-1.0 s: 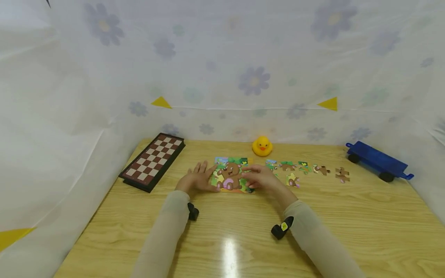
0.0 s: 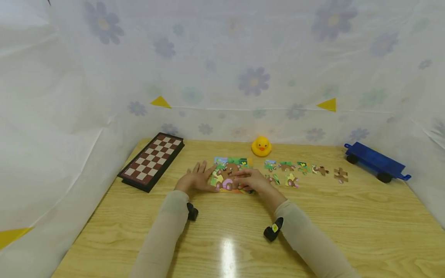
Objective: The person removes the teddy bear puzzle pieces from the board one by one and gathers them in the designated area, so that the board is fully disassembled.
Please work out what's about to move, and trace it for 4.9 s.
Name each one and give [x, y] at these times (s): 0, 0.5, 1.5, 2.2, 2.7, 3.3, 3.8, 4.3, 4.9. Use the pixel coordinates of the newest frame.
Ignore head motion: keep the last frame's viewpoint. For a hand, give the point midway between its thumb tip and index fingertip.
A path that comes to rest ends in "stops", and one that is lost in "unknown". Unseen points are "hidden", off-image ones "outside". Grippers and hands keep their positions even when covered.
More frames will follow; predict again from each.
pink and brown bear belly puzzle piece: [230, 185] [230, 184] [230, 183] [230, 186] [230, 187] [240, 186] [262, 181] [289, 181] [310, 182]
right hand: [236, 177] [236, 177] [233, 177] [233, 181] [233, 180] [244, 177] [266, 172] [293, 172] [315, 173]

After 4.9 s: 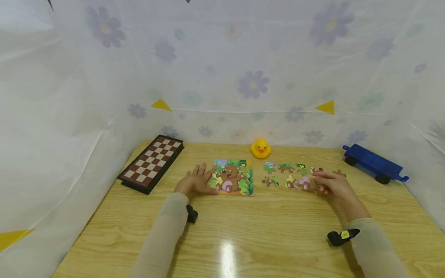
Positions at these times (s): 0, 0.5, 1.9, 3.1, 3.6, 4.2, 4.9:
right hand: [314, 175] [316, 176] [293, 172] [248, 176] [246, 177] [245, 176] [244, 172]

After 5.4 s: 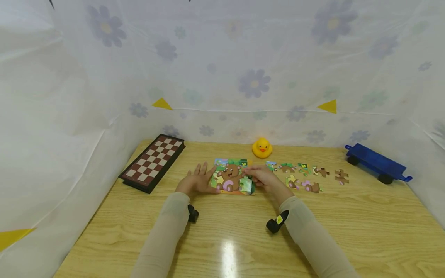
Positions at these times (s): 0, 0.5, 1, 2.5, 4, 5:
green leafy corner puzzle piece: [246, 185] [245, 185] [245, 184] [256, 178] [330, 188] hidden
right hand: [245, 171] [245, 173] [246, 176] [260, 170] [333, 180] unknown

